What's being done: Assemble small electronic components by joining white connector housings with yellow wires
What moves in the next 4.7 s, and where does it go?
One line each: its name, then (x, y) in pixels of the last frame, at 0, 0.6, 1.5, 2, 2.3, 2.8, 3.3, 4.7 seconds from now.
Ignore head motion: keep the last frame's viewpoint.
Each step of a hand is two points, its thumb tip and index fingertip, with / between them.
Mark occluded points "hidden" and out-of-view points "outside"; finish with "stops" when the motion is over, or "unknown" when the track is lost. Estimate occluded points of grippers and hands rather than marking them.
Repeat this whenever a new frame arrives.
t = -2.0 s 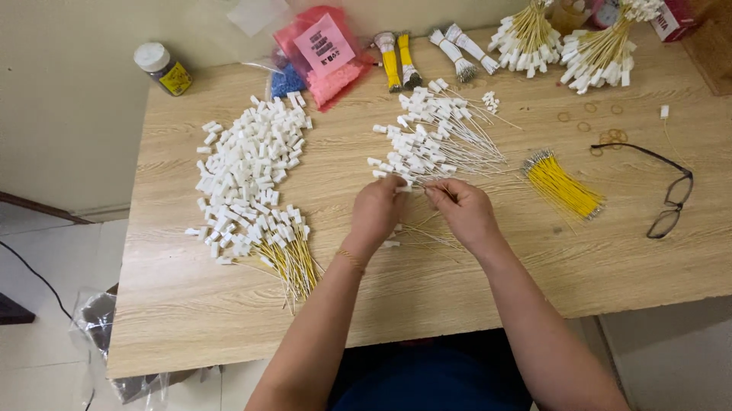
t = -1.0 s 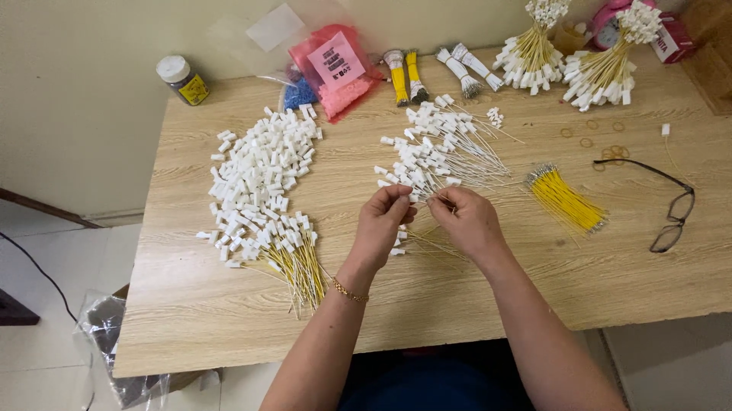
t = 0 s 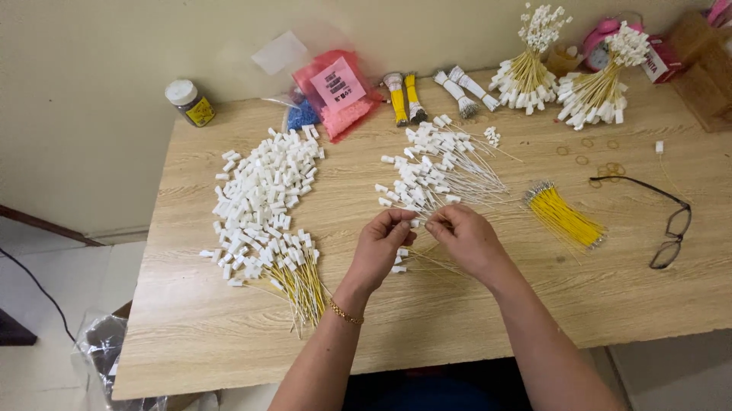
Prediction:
white connector with wire: (416, 224) (413, 223) (413, 227) (409, 229) (410, 244) (410, 244) (410, 244) hidden
yellow wire: (439, 224) (433, 222) (427, 221) (425, 220) (451, 205) (447, 225) (445, 229) (428, 228)
left hand: (406, 224)/(413, 214) (404, 222)/(409, 214) (405, 226)/(410, 220) (398, 234)/(403, 230) (394, 222)/(391, 217) (409, 220)/(410, 214) (397, 209)/(399, 203) (400, 227)/(407, 218)
right hand: (430, 228)/(431, 223) (426, 227)/(426, 225) (425, 226)/(426, 226) (424, 230)/(421, 232) (444, 209)/(443, 208) (438, 225)/(435, 221) (434, 233)/(433, 230) (425, 226)/(429, 228)

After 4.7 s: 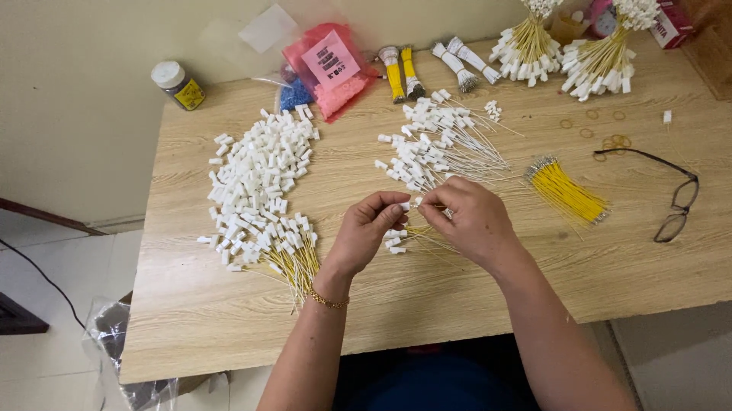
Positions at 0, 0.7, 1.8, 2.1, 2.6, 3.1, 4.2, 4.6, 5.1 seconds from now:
white connector with wire: hidden hidden hidden (428, 210) (421, 188) (418, 191) (407, 196) (405, 200) (413, 203)
small bunch of yellow wires: hidden hidden hidden (549, 185) (531, 164) (451, 194) (444, 194) stops
left hand: (398, 207)/(405, 198) (402, 208)/(410, 201) (423, 209)/(424, 202) (419, 213)/(418, 206) (415, 191)/(418, 182) (415, 197)/(417, 188) (405, 198)/(404, 188) (409, 202)/(409, 190) (412, 209)/(415, 196)
right hand: (423, 205)/(427, 207) (427, 207)/(426, 208) (536, 197)/(551, 188) (539, 193)/(547, 196) (540, 168)/(535, 163) (437, 199)/(435, 196) (427, 198)/(430, 194) (430, 198)/(432, 196) (432, 205)/(433, 199)

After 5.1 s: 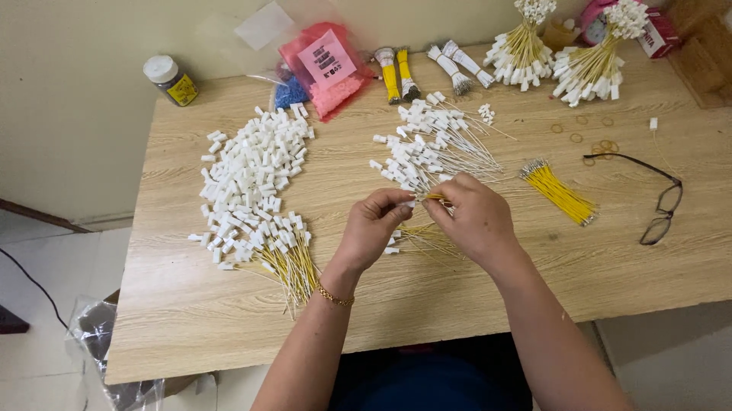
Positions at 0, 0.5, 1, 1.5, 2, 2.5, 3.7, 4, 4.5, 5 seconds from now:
white connector with wire: (411, 203) (414, 206) (413, 207) (408, 220) (400, 223) (402, 220) (402, 220) (402, 220) (402, 220) hidden
small bunch of yellow wires: (437, 198) (437, 197) (433, 199) (494, 190) (504, 198) (512, 200) (457, 181) (435, 189) (432, 189) (430, 194)
left hand: (409, 209)/(412, 196) (409, 210)/(411, 198) (409, 210)/(410, 197) (403, 221)/(406, 210) (390, 228)/(394, 218) (391, 213)/(395, 208) (392, 190)/(387, 178) (389, 199)/(388, 191) (394, 199)/(392, 187) (389, 204)/(389, 192)
right hand: (429, 205)/(431, 199) (423, 203)/(427, 206) (422, 204)/(426, 209) (484, 189)/(485, 197) (502, 206)/(507, 216) (508, 206)/(517, 213) (444, 190)/(443, 188) (421, 198)/(422, 198) (420, 191)/(425, 192) (416, 198)/(420, 196)

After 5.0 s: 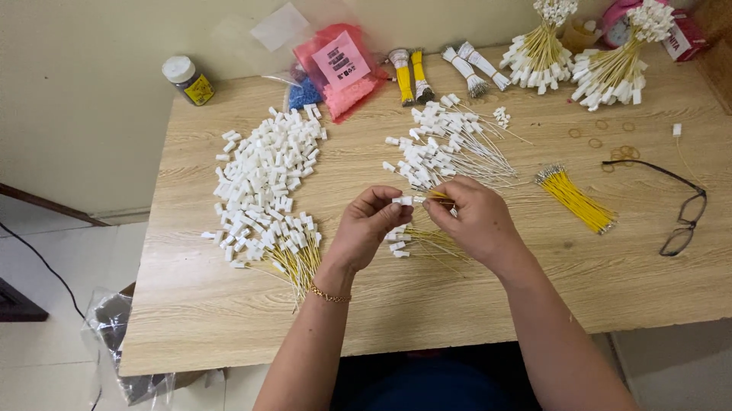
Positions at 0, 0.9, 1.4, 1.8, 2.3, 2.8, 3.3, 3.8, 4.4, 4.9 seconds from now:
white connector with wire: (407, 201) (414, 211) (416, 217) (419, 227) hidden hidden hidden hidden hidden hidden
white connector with wire: hidden hidden (425, 198) (425, 198) (429, 196) (421, 195) (420, 200) (410, 203) (416, 203) (417, 207)
small bunch of yellow wires: (441, 199) (431, 204) (430, 207) (485, 184) (463, 193) (447, 193) (443, 197) (439, 198) (443, 200) (442, 205)
left hand: (400, 207)/(400, 195) (406, 210)/(409, 201) (412, 217)/(413, 210) (419, 211)/(413, 204) (416, 202)/(416, 193) (411, 198)/(413, 194) (414, 202)/(415, 199) (404, 205)/(405, 196) (406, 203)/(411, 195) (407, 205)/(413, 199)
right hand: (427, 202)/(431, 200) (423, 212)/(427, 209) (429, 221)/(428, 220) (477, 181)/(473, 187) (452, 197)/(448, 194) (432, 201)/(434, 197) (430, 202)/(432, 197) (429, 205)/(430, 199) (435, 205)/(436, 200) (431, 210)/(429, 205)

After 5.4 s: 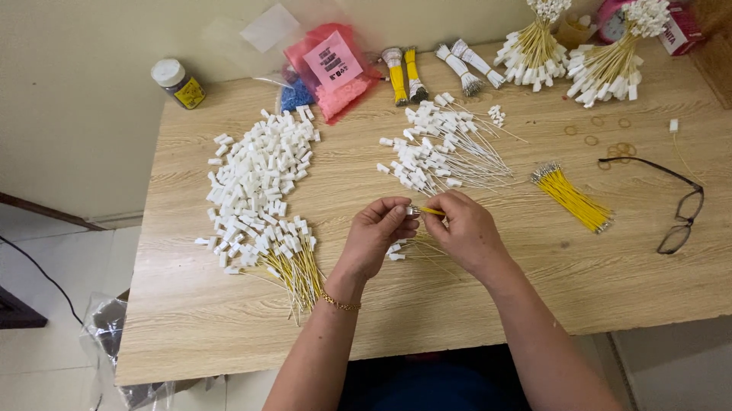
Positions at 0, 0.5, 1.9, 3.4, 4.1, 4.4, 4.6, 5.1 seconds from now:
small bunch of yellow wires: (433, 211) (431, 212) (455, 199) (437, 201) (457, 199) (456, 201) (457, 201) (450, 204)
left hand: (402, 207)/(407, 202) (408, 213)/(411, 211) (413, 200)/(416, 190) (418, 199)/(421, 201) (412, 193)/(410, 184) (413, 197)/(413, 191) (414, 200)/(416, 192) (423, 201)/(424, 197)
right hand: (426, 216)/(426, 212) (423, 216)/(424, 214) (437, 207)/(436, 202) (429, 210)/(436, 209) (447, 194)/(446, 198) (441, 202)/(437, 197) (441, 202)/(440, 198) (430, 204)/(429, 201)

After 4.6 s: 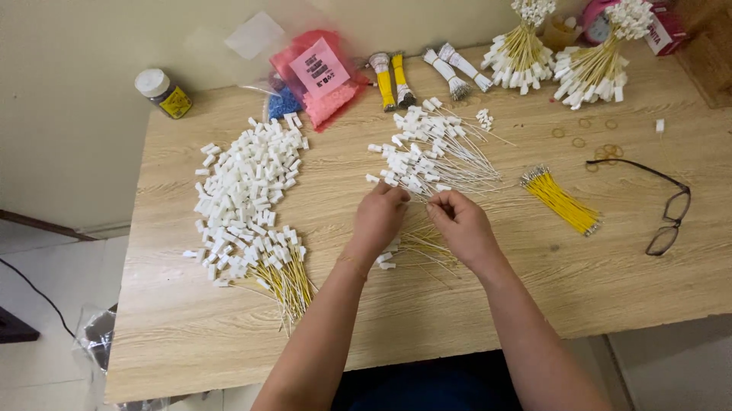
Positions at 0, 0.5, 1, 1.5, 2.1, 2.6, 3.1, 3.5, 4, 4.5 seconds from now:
white connector with wire: (416, 202) (414, 209) (413, 209) (412, 206) (407, 205) stops
small bunch of yellow wires: (446, 208) (439, 211) (438, 212) (438, 210) (436, 207) (435, 210) (434, 210) (437, 212) (434, 212) (431, 212)
left hand: (405, 206)/(406, 198) (412, 209)/(413, 204) (408, 205)/(409, 202) (407, 203)/(408, 202) (399, 205)/(396, 193) (394, 205)/(388, 189) (393, 206)/(388, 190) (390, 208)/(383, 191) (395, 211)/(388, 192) (395, 211)/(387, 191)

